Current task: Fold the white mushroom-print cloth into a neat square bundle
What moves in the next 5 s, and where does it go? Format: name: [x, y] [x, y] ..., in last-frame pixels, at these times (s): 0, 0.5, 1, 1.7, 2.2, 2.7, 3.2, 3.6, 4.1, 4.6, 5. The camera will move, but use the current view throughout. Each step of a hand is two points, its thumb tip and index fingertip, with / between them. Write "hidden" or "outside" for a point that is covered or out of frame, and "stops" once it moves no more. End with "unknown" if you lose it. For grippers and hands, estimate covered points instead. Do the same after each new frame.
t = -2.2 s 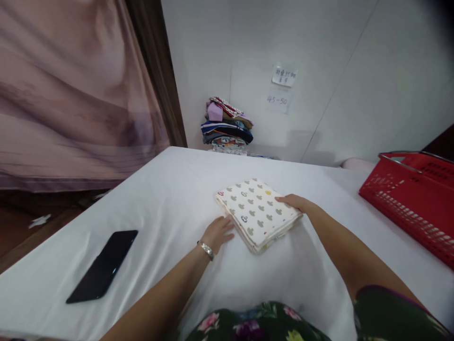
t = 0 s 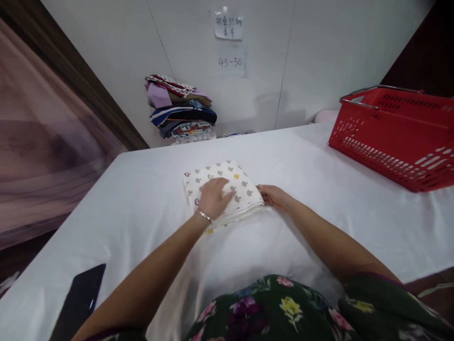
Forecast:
left hand: [233, 192]/[230, 182] [252, 206]/[254, 194] [253, 208]/[257, 196] [233, 223]/[231, 207] [194, 239]/[195, 229] [203, 228]/[199, 235] [197, 233]/[197, 225] [215, 224]/[217, 222] [211, 221]/[213, 223] [213, 226]/[214, 229] [215, 228]/[215, 228]
right hand: [258, 186]/[253, 190] [260, 198]/[255, 189] [263, 205]/[254, 187] [261, 201]/[257, 187] [261, 202]/[256, 189] [260, 203]/[256, 188] [260, 201]/[257, 186] [241, 215]/[237, 215] [240, 214]/[238, 214] [243, 219]/[239, 220] [243, 219]/[239, 218]

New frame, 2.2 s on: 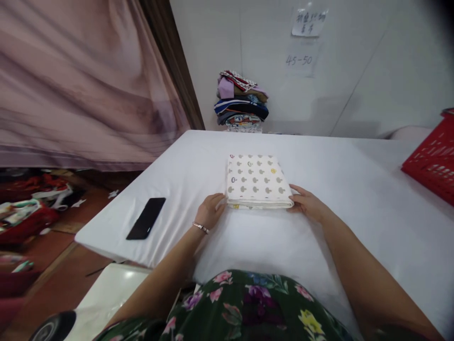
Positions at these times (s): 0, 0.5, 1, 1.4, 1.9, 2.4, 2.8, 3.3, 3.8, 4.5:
left hand: [224, 204]/[226, 197] [232, 199]/[228, 204] [228, 200]/[229, 195] [243, 200]/[245, 199] [241, 195]/[241, 199] [241, 200]/[241, 203] [242, 202]/[242, 203] [242, 203]/[242, 202] [240, 199]/[242, 202] [238, 198]/[240, 201]
right hand: [289, 198]/[288, 185] [289, 198]/[289, 185] [289, 196]/[290, 182] [267, 200]/[263, 200] [267, 199]/[264, 200] [268, 204]/[264, 204] [268, 204]/[264, 203] [267, 205]/[263, 203] [270, 202]/[265, 202] [271, 204]/[263, 202]

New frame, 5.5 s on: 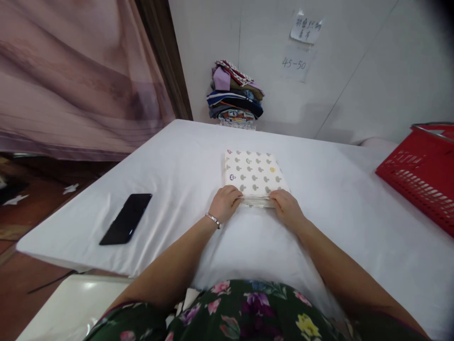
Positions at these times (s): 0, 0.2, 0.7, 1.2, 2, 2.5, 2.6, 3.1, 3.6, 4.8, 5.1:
right hand: [274, 200]/[269, 200] [273, 200]/[267, 199] [273, 202]/[267, 204] [268, 204]/[265, 202] [271, 200]/[265, 198] [264, 202]/[262, 195] [266, 202]/[262, 197] [267, 200]/[262, 198] [267, 204]/[263, 204] stops

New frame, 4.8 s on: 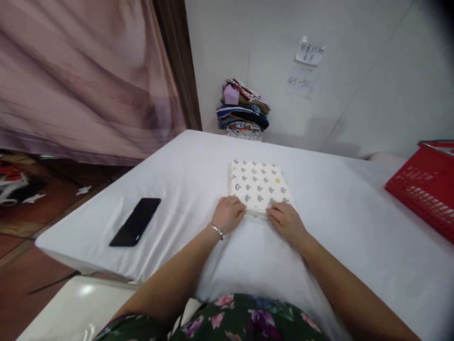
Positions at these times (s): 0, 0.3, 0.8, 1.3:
left hand: [244, 210]/[245, 210] [241, 206]/[241, 209] [239, 205]/[238, 210] [249, 174]/[246, 166]
right hand: [271, 213]/[266, 212] [271, 214]/[266, 213] [268, 194]/[270, 185] [263, 182]/[267, 172]

